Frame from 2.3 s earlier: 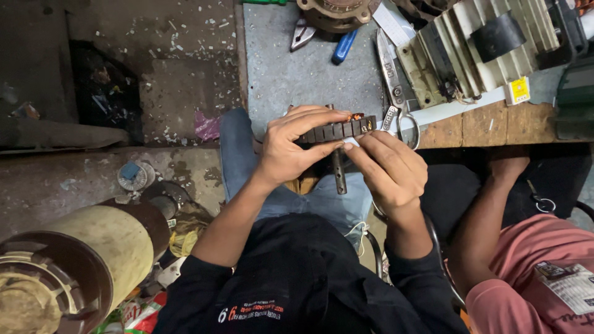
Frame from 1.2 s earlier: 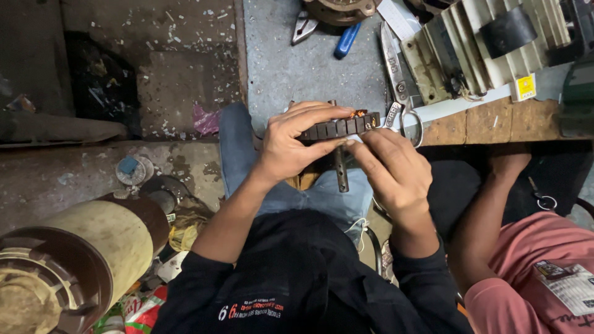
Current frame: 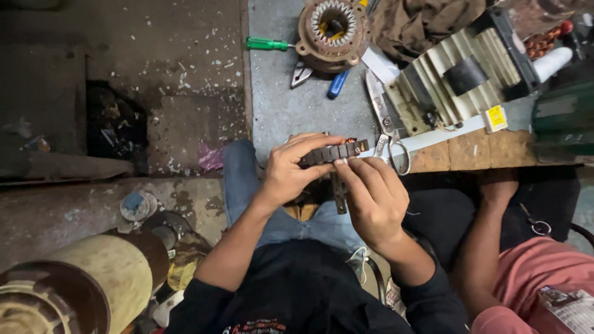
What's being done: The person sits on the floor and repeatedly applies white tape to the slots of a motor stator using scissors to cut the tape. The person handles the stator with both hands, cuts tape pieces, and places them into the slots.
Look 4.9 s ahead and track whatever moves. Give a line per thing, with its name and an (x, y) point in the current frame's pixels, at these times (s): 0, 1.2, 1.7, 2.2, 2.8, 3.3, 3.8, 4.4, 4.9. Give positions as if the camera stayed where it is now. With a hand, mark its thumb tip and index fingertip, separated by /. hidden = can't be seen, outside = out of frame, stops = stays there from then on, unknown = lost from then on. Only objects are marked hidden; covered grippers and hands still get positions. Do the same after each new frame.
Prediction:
round stator with copper windings and shaft: (334, 153) (338, 168) (340, 177) (340, 179) (339, 163) (341, 155) (339, 151) (341, 170) (332, 142)
left hand: (332, 167)/(335, 138) (344, 183)/(326, 135) (345, 188)/(328, 148) (345, 184)/(325, 145) (342, 171)/(324, 130) (340, 167)/(325, 126) (338, 169)/(323, 127) (342, 183)/(323, 144) (331, 161)/(317, 118)
right hand: (348, 179)/(342, 159) (338, 167)/(351, 143) (340, 171)/(354, 154) (341, 170)/(353, 153) (340, 162)/(358, 144) (341, 152)/(347, 158) (343, 156)/(365, 145) (344, 171)/(355, 160) (343, 146)/(358, 146)

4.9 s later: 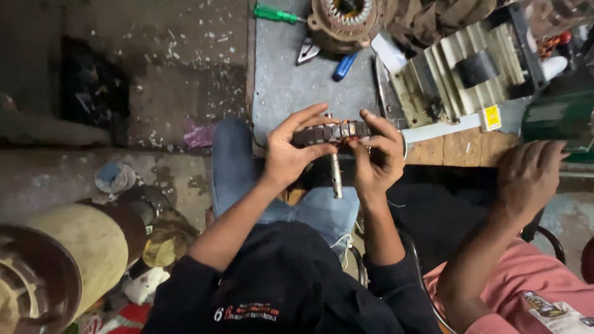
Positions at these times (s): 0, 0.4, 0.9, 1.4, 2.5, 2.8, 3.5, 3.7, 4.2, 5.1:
round stator with copper windings and shaft: (331, 134) (333, 139) (330, 122) (317, 94) stops
large steel scissors: (387, 102) (387, 102) (387, 102) (387, 102) (455, 179) (374, 201) (347, 184) (346, 182) (351, 183) (339, 183)
long white tape strip: (433, 130) (433, 130) (433, 130) (433, 130) (434, 136) (417, 132) (408, 134) (407, 134) (399, 127) (399, 127)
left hand: (337, 152)/(326, 106) (339, 151)/(339, 123) (338, 132)/(334, 106) (302, 87)/(280, 69) (370, 170)/(371, 152) (357, 154)/(357, 137) (348, 152)/(347, 132) (347, 151)/(346, 131) (343, 151)/(348, 135) (344, 152)/(342, 128)
right hand: (349, 138)/(366, 140) (351, 141)/(355, 142) (350, 127)/(350, 124) (381, 147)/(393, 129) (399, 203)/(432, 176) (347, 224)/(364, 193) (331, 217)/(347, 175) (333, 214)/(347, 173) (341, 214)/(354, 170) (325, 210)/(348, 170)

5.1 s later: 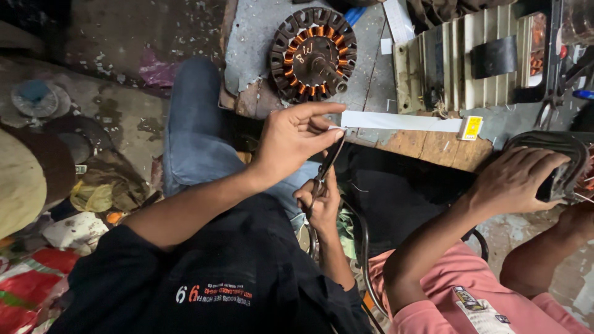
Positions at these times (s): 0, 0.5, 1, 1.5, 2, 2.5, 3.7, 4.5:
round stator with copper windings and shaft: (313, 57) (313, 57) (313, 57) (313, 57) (313, 57) (313, 57) (328, 96) (328, 118)
large steel scissors: (326, 167) (327, 166) (328, 170) (331, 176) (428, 101) (404, 95) stops
small white tape piece: (337, 130) (339, 129) (339, 134) (341, 138) (344, 133) (354, 138) (375, 161) (356, 137)
left hand: (337, 134)/(342, 106) (338, 135)/(343, 108) (339, 140)/(344, 112) (338, 146)/(343, 118) (340, 131)/(348, 125) (343, 135)/(349, 125) (333, 115)/(343, 70) (336, 141)/(350, 101)
right hand: (294, 190)/(327, 153) (297, 191)/(326, 154) (297, 191)/(326, 157) (301, 201)/(330, 163) (389, 127)/(433, 101) (363, 156)/(374, 130) (378, 165)/(393, 166) (360, 144)/(364, 142)

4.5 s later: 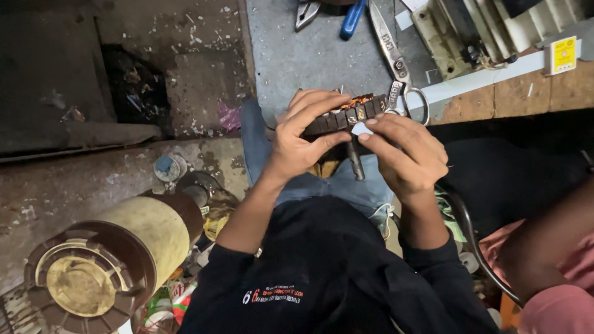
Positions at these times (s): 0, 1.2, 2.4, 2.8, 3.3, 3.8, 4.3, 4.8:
round stator with copper windings and shaft: (345, 116) (355, 117) (357, 102) (353, 103) (349, 126) (354, 140) stops
left hand: (350, 138)/(343, 99) (345, 128)/(344, 99) (350, 132)/(350, 100) (352, 133)/(352, 100) (350, 151)/(338, 102) (353, 159)/(336, 117) (352, 161)/(336, 117) (350, 153)/(333, 108)
right hand: (371, 133)/(368, 131) (360, 134)/(352, 123) (377, 148)/(362, 122) (375, 149)/(363, 124) (345, 138)/(363, 102) (346, 147)/(362, 126) (346, 148)/(363, 122) (349, 135)/(362, 112)

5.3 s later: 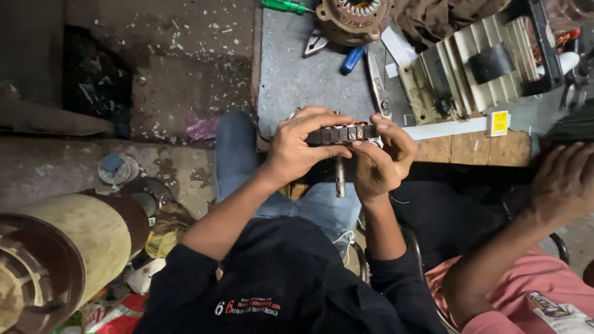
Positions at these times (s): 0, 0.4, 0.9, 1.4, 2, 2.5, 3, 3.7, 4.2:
round stator with copper windings and shaft: (340, 135) (338, 135) (343, 152) (344, 158) (336, 130) (334, 137) (328, 123) (326, 87) (326, 87)
large steel scissors: (382, 102) (382, 102) (382, 102) (382, 102) (382, 102) (382, 102) (382, 102) (382, 102) (408, 117)
left hand: (349, 154)/(346, 118) (347, 152)/(345, 118) (349, 163)/(346, 133) (347, 166)/(346, 134) (341, 150)/(340, 113) (342, 144)/(346, 118) (343, 133)/(343, 108) (344, 127)/(346, 127) (374, 163)/(385, 144)
right hand: (353, 137)/(359, 141) (355, 137)/(355, 139) (352, 151)/(366, 133) (353, 152)/(367, 136) (360, 133)/(367, 134) (358, 131)/(362, 136) (358, 123)/(361, 121) (402, 149)/(419, 123) (414, 154)/(422, 132)

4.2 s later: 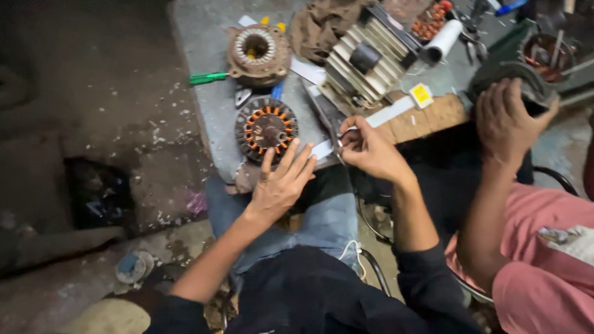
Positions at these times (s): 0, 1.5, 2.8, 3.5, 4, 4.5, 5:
large steel scissors: (334, 125) (324, 196) (322, 191) (324, 189) (333, 148) (330, 128) (330, 128)
long white tape strip: (376, 119) (358, 127) (364, 124) stops
small white tape piece: hidden hidden (285, 162) (284, 165) (300, 162) (310, 177) (340, 177)
left hand: (312, 174)/(312, 155) (290, 170)/(286, 155) (286, 165)/(277, 147) (288, 168)/(278, 149) (295, 169)/(297, 161) (304, 181)/(301, 166) (232, 128)/(208, 113)
right hand: (342, 153)/(340, 133) (308, 231)/(310, 188) (302, 228)/(310, 183) (304, 223)/(311, 182) (317, 179)/(328, 139) (335, 166)/(334, 150) (345, 181)/(348, 170)

